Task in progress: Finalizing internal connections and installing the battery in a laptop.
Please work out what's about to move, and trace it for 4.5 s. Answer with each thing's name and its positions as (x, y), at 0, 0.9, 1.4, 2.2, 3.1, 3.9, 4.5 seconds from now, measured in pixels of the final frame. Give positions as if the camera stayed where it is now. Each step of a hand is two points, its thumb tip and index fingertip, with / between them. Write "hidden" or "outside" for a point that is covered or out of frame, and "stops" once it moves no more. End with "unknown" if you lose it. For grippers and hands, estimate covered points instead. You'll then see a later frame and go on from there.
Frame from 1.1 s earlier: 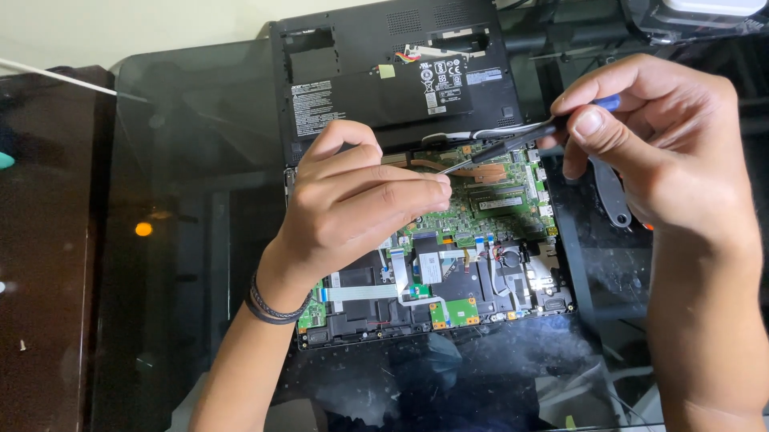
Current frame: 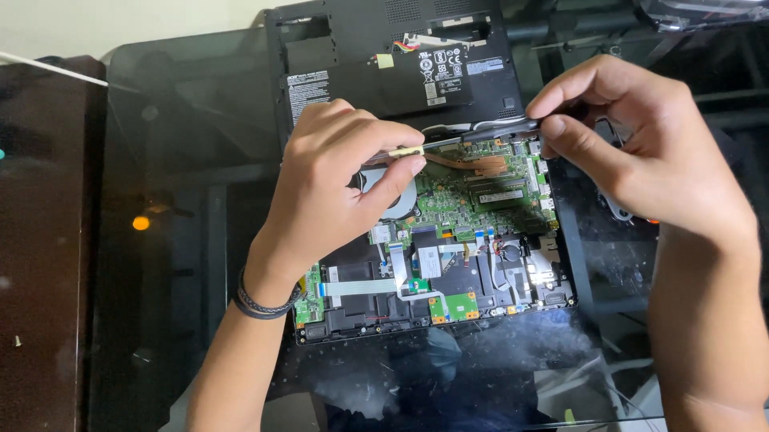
black laptop battery: (377, 88) (377, 88) (380, 82) (370, 72) (344, 78) (418, 257) (408, 291)
black precision screwdriver with blue cap: (478, 134) (496, 79) (487, 73) (538, 28) hidden (466, 100) (466, 100)
left hand: (418, 154)/(415, 149) (332, 112)/(299, 72) (320, 138)/(281, 80) (275, 80)/(267, 46) (221, 65)/(220, 30) (359, 231)/(370, 228) (357, 262)/(364, 265)
right hand: (545, 122)/(539, 112) (510, 106)/(508, 101) (495, 90)/(480, 84) (519, 59)/(500, 44) (525, 107)/(505, 101) (514, 211)/(493, 208) (498, 250)/(501, 257)

